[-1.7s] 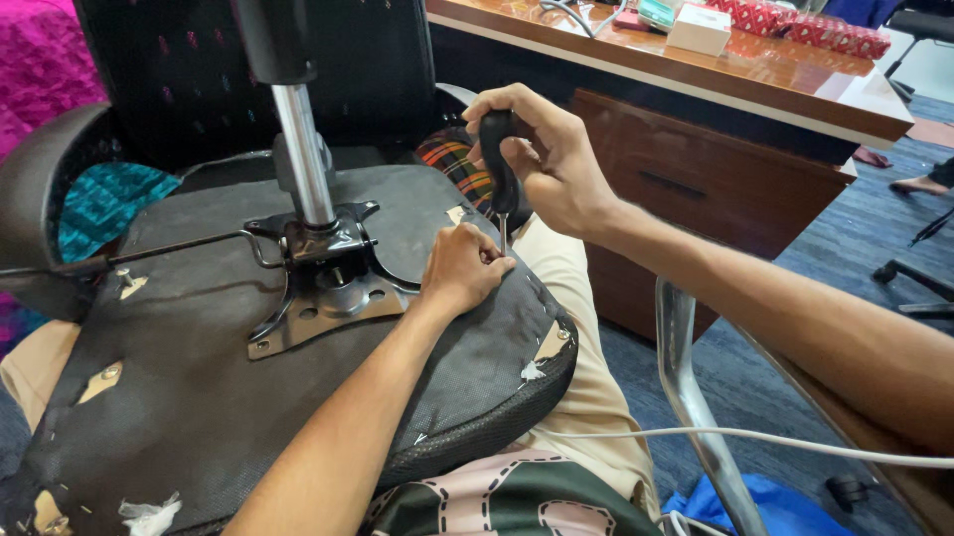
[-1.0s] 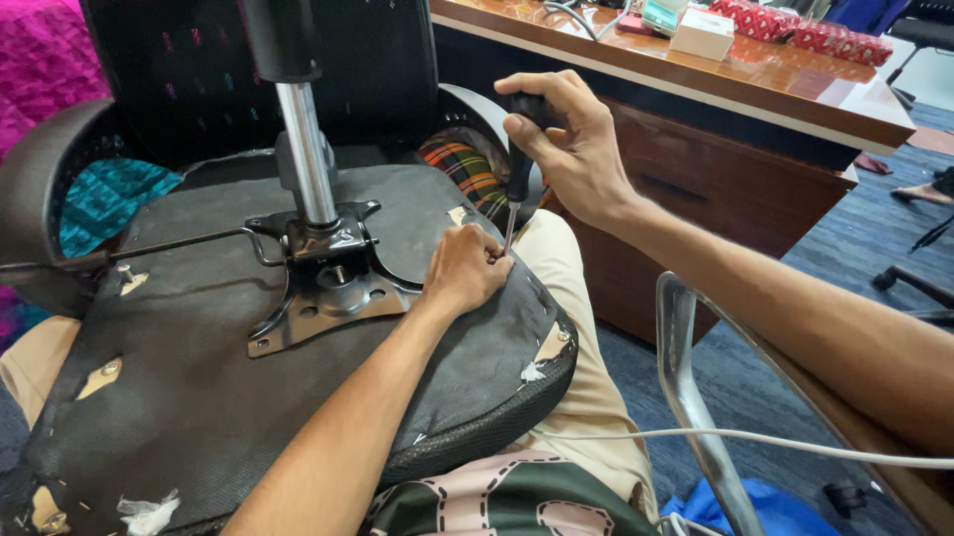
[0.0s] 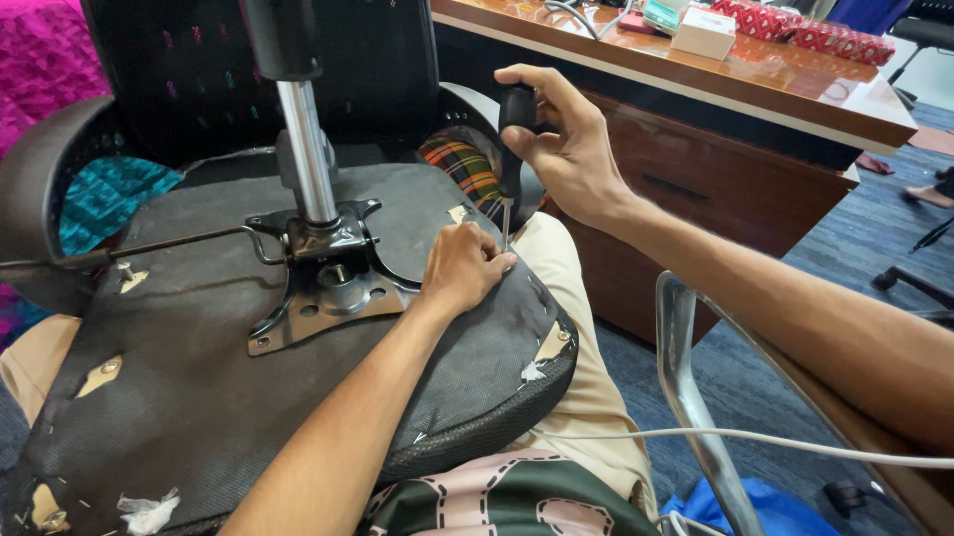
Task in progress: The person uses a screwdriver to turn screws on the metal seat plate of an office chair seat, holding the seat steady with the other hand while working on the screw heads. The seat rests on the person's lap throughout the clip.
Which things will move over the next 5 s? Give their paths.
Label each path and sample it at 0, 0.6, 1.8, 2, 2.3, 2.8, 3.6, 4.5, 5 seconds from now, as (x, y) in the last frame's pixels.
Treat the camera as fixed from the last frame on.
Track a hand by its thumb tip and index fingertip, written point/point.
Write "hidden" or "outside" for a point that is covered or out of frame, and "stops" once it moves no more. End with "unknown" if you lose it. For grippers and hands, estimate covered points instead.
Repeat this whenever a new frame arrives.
right hand: (508, 138)/(502, 80) (517, 141)/(490, 91) (512, 131)/(513, 93) (533, 126)/(511, 75) (518, 122)/(513, 85) (529, 116)/(517, 85) (516, 124)/(509, 84) (520, 121)/(512, 79) (521, 118)/(520, 80)

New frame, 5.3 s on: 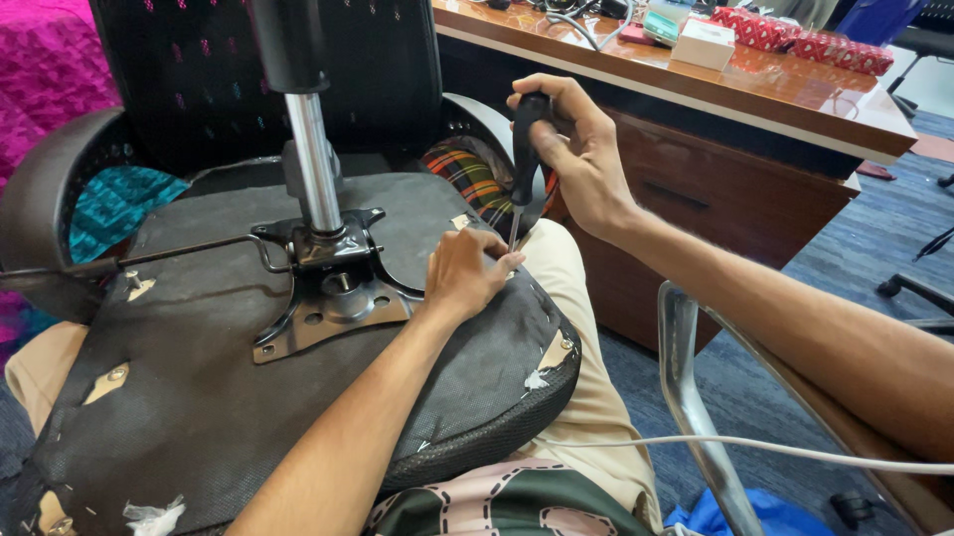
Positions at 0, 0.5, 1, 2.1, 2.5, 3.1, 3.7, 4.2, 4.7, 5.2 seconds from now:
right hand: (533, 129)/(518, 89) (516, 133)/(507, 93) (524, 129)/(517, 98) (526, 135)/(528, 92) (527, 132)/(522, 91) (509, 146)/(514, 93) (494, 158)/(512, 88) (528, 144)/(520, 92) (505, 146)/(522, 98) (516, 137)/(522, 85)

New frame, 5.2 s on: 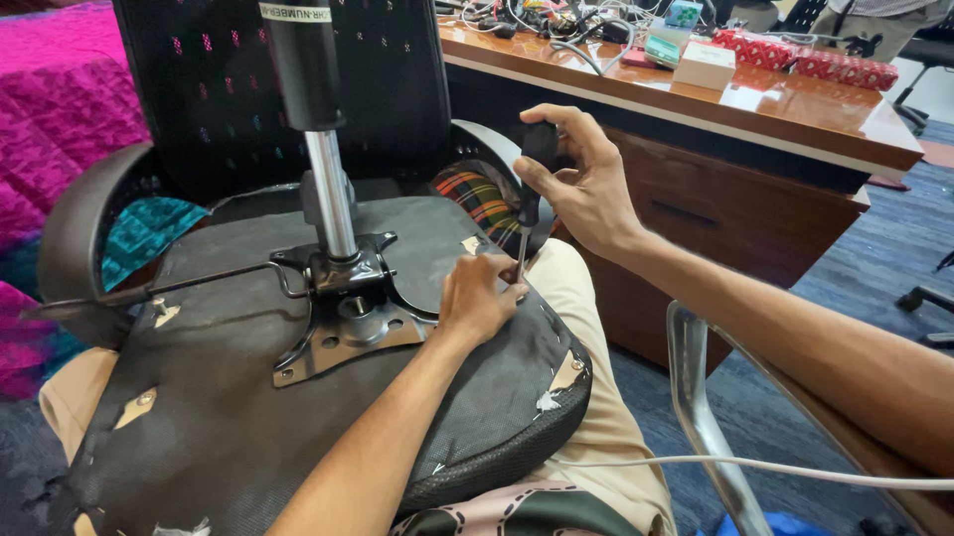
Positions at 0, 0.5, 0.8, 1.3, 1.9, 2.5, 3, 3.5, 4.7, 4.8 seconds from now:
black-handled screwdriver: (531, 195) (529, 198) (531, 192) (526, 198) (509, 208) (533, 192) (530, 195) (532, 189) stops
right hand: (521, 165)/(526, 117) (520, 183)/(520, 124) (537, 181)/(525, 111) (511, 224)/(515, 114) (497, 239)/(501, 132) (537, 198)/(531, 114) (530, 197)/(523, 121) (514, 204)/(532, 110) (528, 197)/(531, 107) (541, 200)/(534, 109)

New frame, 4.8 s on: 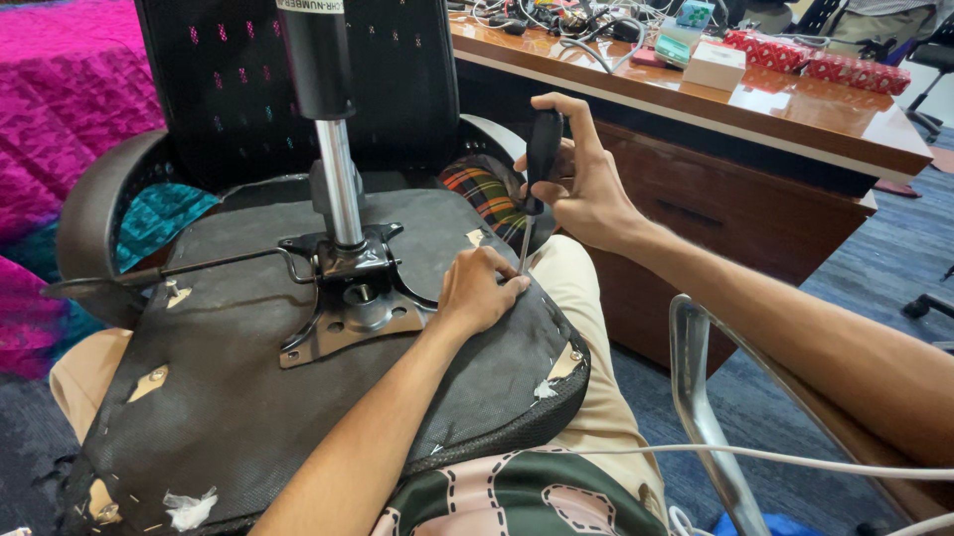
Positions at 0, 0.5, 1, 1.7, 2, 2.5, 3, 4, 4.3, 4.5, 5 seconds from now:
right hand: (541, 194)/(536, 103) (533, 176)/(523, 101) (522, 160)/(537, 111) (551, 143)/(533, 126) (536, 154)/(526, 137) (535, 151)/(529, 111) (547, 142)/(535, 102) (526, 151)/(527, 106) (552, 139)/(533, 107) (552, 137)/(536, 111) (522, 166)/(528, 111)

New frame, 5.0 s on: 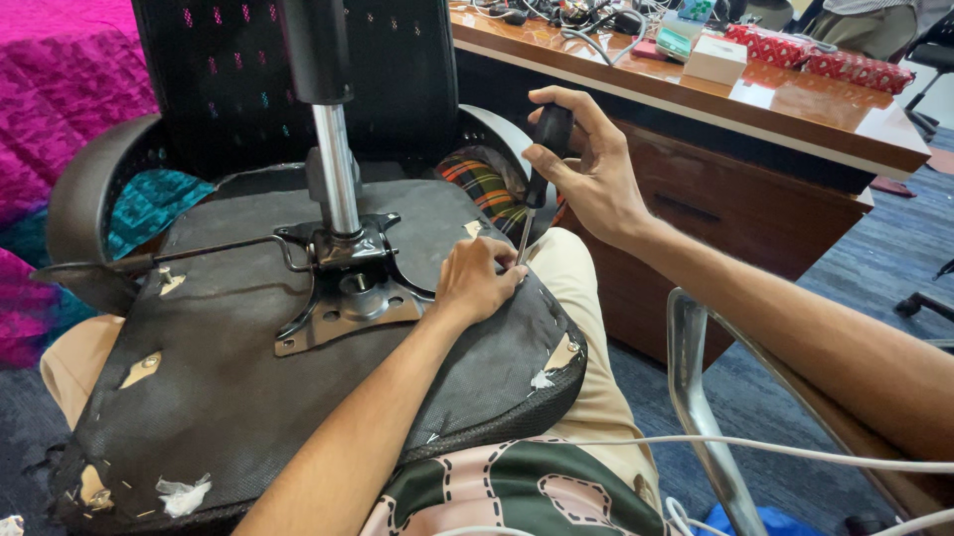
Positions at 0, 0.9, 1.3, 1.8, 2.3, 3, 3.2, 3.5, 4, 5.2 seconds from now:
right hand: (525, 156)/(532, 100) (526, 156)/(534, 93) (522, 154)/(532, 89) (554, 137)/(541, 86) (543, 161)/(544, 83) (542, 160)/(537, 87) (525, 153)/(536, 91) (550, 153)/(541, 91) (555, 153)/(544, 91) (529, 187)/(534, 84)

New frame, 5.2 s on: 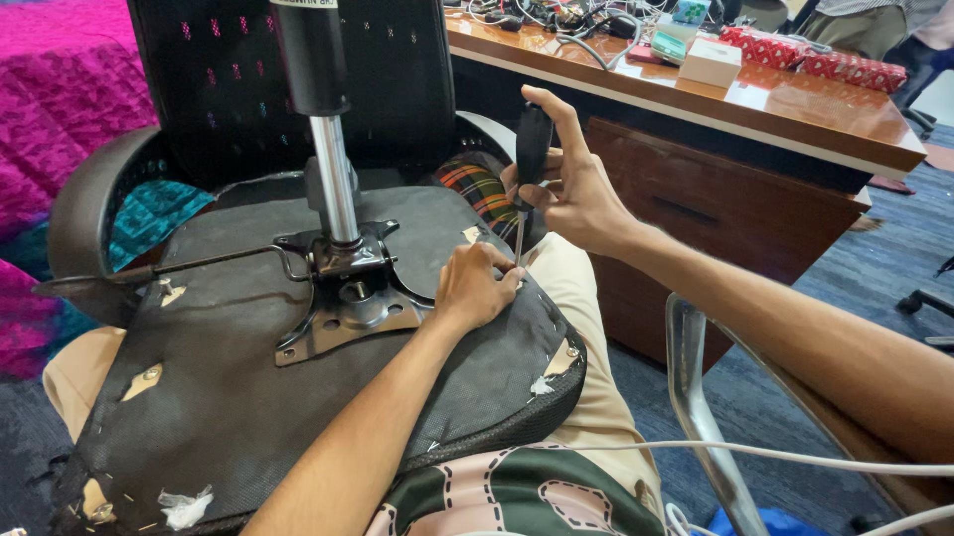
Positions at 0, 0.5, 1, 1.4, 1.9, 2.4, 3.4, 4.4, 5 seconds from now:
right hand: (524, 192)/(528, 90) (499, 208)/(516, 100) (493, 216)/(513, 101) (502, 200)/(526, 94) (504, 211)/(512, 102) (499, 211)/(509, 102) (494, 222)/(512, 111) (516, 206)/(517, 99) (509, 206)/(512, 101)

